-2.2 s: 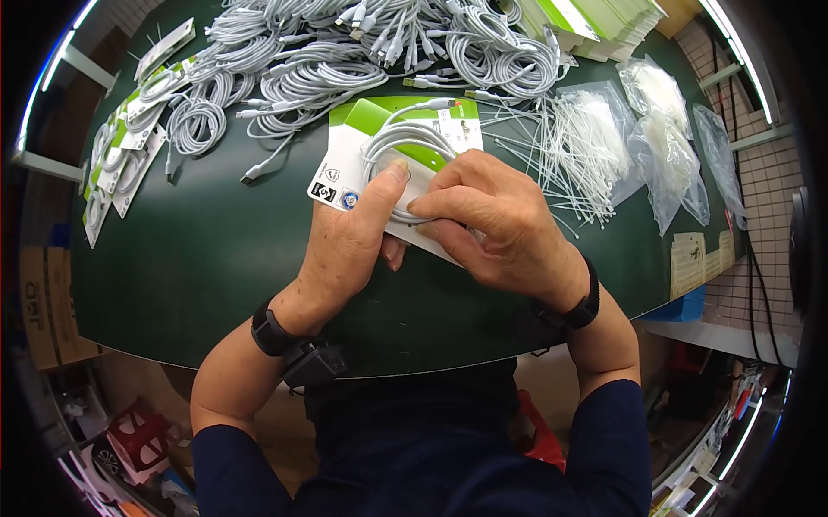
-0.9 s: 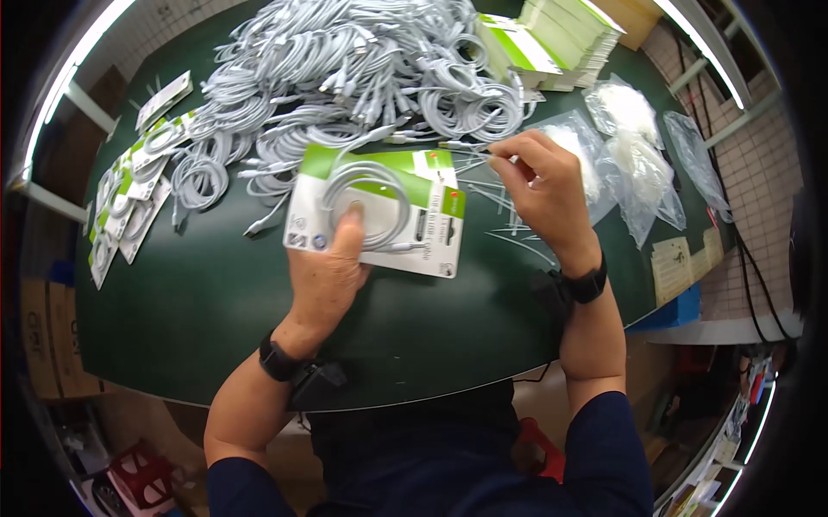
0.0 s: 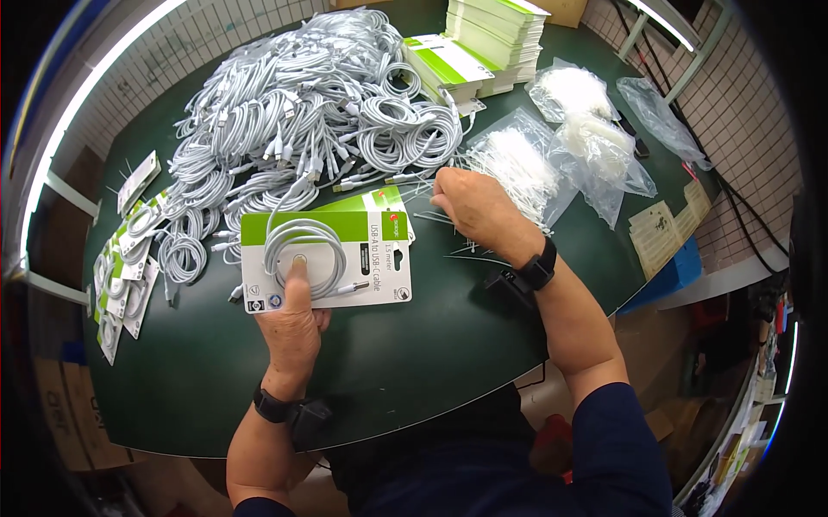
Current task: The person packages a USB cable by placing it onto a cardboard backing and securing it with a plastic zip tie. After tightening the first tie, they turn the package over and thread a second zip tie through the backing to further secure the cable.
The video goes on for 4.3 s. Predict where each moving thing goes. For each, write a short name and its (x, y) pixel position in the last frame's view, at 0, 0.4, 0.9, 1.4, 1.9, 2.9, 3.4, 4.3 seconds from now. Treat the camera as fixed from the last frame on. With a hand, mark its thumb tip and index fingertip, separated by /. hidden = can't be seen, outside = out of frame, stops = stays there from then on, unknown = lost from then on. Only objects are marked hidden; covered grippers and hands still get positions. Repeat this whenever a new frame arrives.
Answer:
green and white cardboard backing card: (326, 261) (334, 284) (436, 377) (432, 383) (419, 391) (356, 471) (398, 405) (418, 365)
coiled white USB cable: (305, 258) (328, 291) (469, 394) (503, 404) (491, 405) (419, 497) (473, 423) (467, 387)
white plastic zip tie: hidden (436, 184) (424, 217) (417, 276) (337, 308) (338, 301) (368, 245) (410, 212)
left hand: (301, 262)/(294, 250) (319, 296)/(315, 285) (411, 384)/(418, 361) (405, 381)/(418, 360) (400, 391)/(411, 371) (341, 468)/(336, 459) (379, 406)/(388, 395) (394, 370)/(407, 351)
right hand: (438, 203)/(442, 198) (446, 186)/(446, 179) (417, 207)/(414, 201) (417, 261)/(397, 247) (416, 291)/(411, 271) (349, 302)/(351, 290) (380, 247)/(378, 246) (412, 213)/(412, 215)

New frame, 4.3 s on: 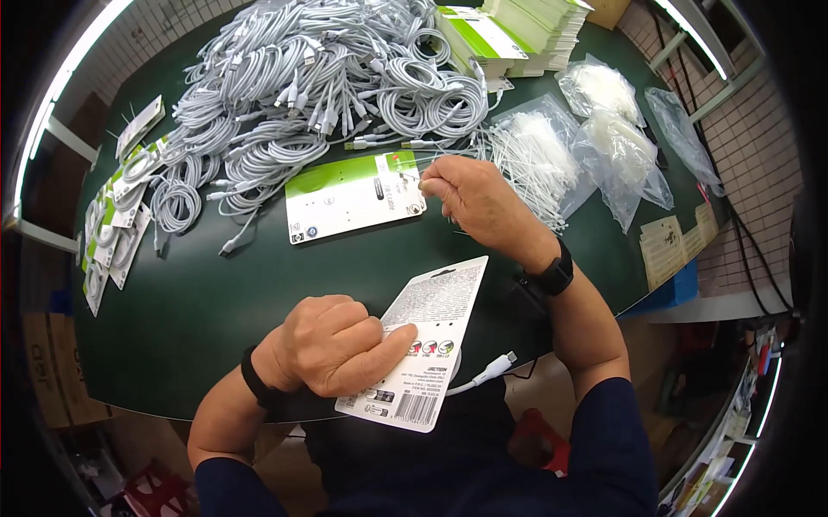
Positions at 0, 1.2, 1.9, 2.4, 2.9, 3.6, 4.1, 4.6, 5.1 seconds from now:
green and white cardboard backing card: (417, 343) (425, 384) (430, 370) (326, 182) (333, 181) (346, 194) stops
coiled white USB cable: (466, 372) (504, 411) (503, 392) (307, 191) (327, 186) (340, 196) (346, 199) (347, 200) (353, 195)
white plastic zip tie: (424, 178) (456, 322) (418, 301) (336, 267) hidden hidden (369, 286) (362, 278) (363, 282)
left hand: (390, 345)/(407, 326) (408, 376)/(425, 360) (408, 354)/(424, 337) (293, 189)/(295, 171) (317, 198)/(318, 190) (336, 213)/(336, 190) (341, 213)/(340, 187) (336, 207)/(339, 197) (337, 213)/(335, 196)
right hand: (426, 180)/(426, 182) (429, 327)/(422, 323) (419, 329)/(403, 313) (390, 262)/(397, 253) (367, 244)/(353, 241) (367, 257)/(364, 255) (371, 264)/(355, 259) (367, 257)/(353, 248) (363, 259)/(357, 251)

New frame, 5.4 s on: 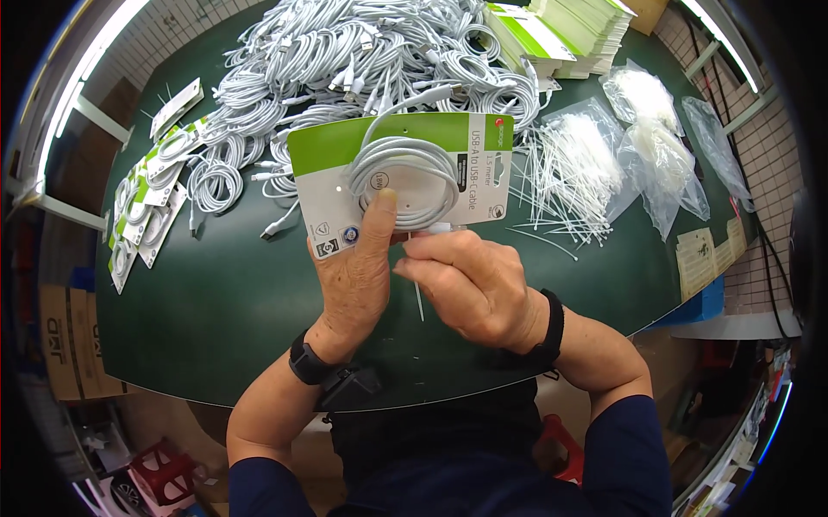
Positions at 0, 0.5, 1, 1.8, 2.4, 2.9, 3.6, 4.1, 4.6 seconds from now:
green and white cardboard backing card: (401, 177) (401, 175) (410, 180) (420, 185) (416, 181) (417, 186) (427, 191) (420, 189) (451, 224)
coiled white USB cable: (404, 182) (401, 180) (410, 182) (421, 183) (418, 185) (421, 189) (431, 195) (422, 193) (449, 234)
white plastic zip tie: (415, 279) (416, 282) (440, 257) (423, 222) (424, 242) (424, 241) (422, 237) (421, 234) (443, 266)
left hand: (383, 194)/(376, 169) (382, 191)/(377, 167) (388, 195)/(382, 171) (403, 198)/(402, 178) (397, 198)/(391, 172) (402, 203)/(399, 183) (410, 230)/(415, 200) (405, 210)/(405, 183) (429, 242)/(421, 200)
right hand: (416, 271)/(409, 261) (404, 280)/(407, 275) (415, 255)/(432, 244) (445, 233)/(419, 224) (452, 252)/(436, 250) (442, 252)/(429, 252) (443, 241)/(436, 239) (512, 174)/(518, 159) (488, 240)/(469, 220)

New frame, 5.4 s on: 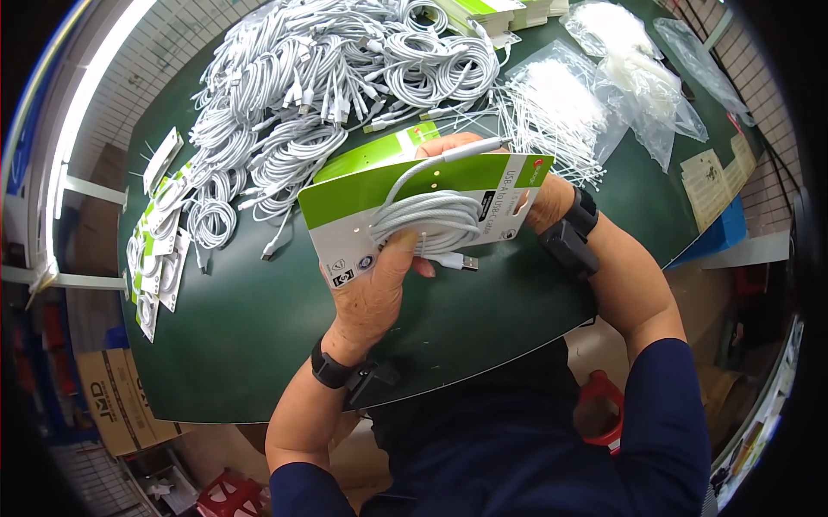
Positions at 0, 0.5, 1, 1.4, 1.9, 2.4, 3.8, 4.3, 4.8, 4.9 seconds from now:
green and white cardboard backing card: (424, 212) (439, 213) (432, 209) (432, 204) (395, 181) (411, 201) (402, 224) (418, 230) (429, 230) (431, 232)
coiled white USB cable: (426, 222) (435, 223) (429, 216) (431, 217) (388, 190) (394, 210) (407, 229) (416, 242) (427, 242) (429, 245)
white plastic zip tie: (423, 242) (433, 241) hidden hidden hidden hidden hidden (400, 216) (415, 210) (417, 211)
left hand: (411, 230)/(398, 193) (417, 225)/(406, 178) (419, 224)/(411, 190) (422, 223)/(412, 193) (390, 204)/(377, 177) (367, 203)/(341, 149) (381, 235)/(378, 224) (389, 248)/(386, 245) (398, 250)/(396, 246) (398, 250)/(396, 247)
right hand: (438, 179)/(411, 174) (439, 192)/(416, 173) (425, 174)/(435, 180) (432, 173)/(443, 176) (445, 168)/(432, 146) (439, 185)/(422, 154) (429, 210)/(426, 197) (494, 132)/(492, 117) (480, 134)/(488, 128) (481, 126)/(485, 122)

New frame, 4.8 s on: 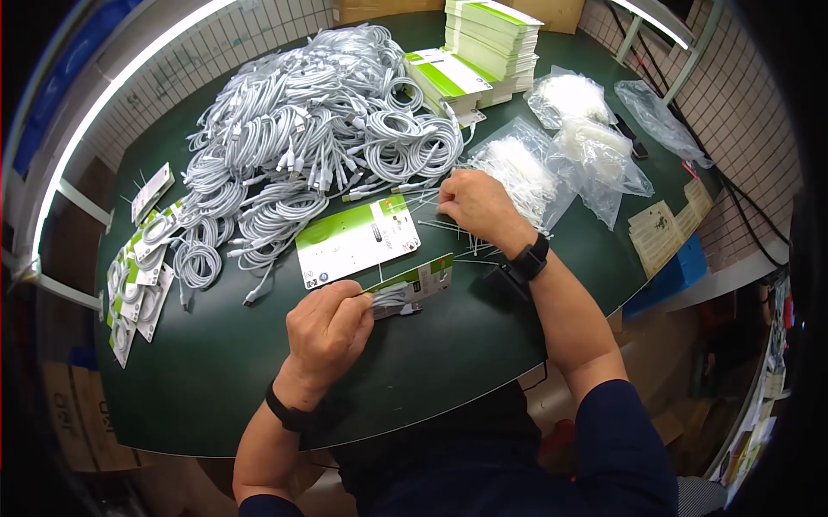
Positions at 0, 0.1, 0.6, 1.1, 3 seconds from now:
green and white cardboard backing card: (392, 290) (394, 292) (416, 294) (409, 296) (409, 295)
coiled white USB cable: (389, 300) (391, 302) (413, 306) (406, 309) (404, 308)
white plastic zip tie: (380, 273) (382, 273) (402, 275) (393, 278) (395, 285)
white plastic zip tie: (436, 198) (448, 195) (416, 212) (399, 219) (382, 257)
left hand: (364, 306)/(363, 302) (365, 306)/(364, 303) (387, 309)/(388, 306) (381, 313)/(379, 311) (376, 314)/(380, 305)
right hand: (440, 206)/(447, 201) (441, 200)/(445, 196) (410, 204)/(407, 202) (401, 221)/(394, 219) (379, 249)/(379, 252)

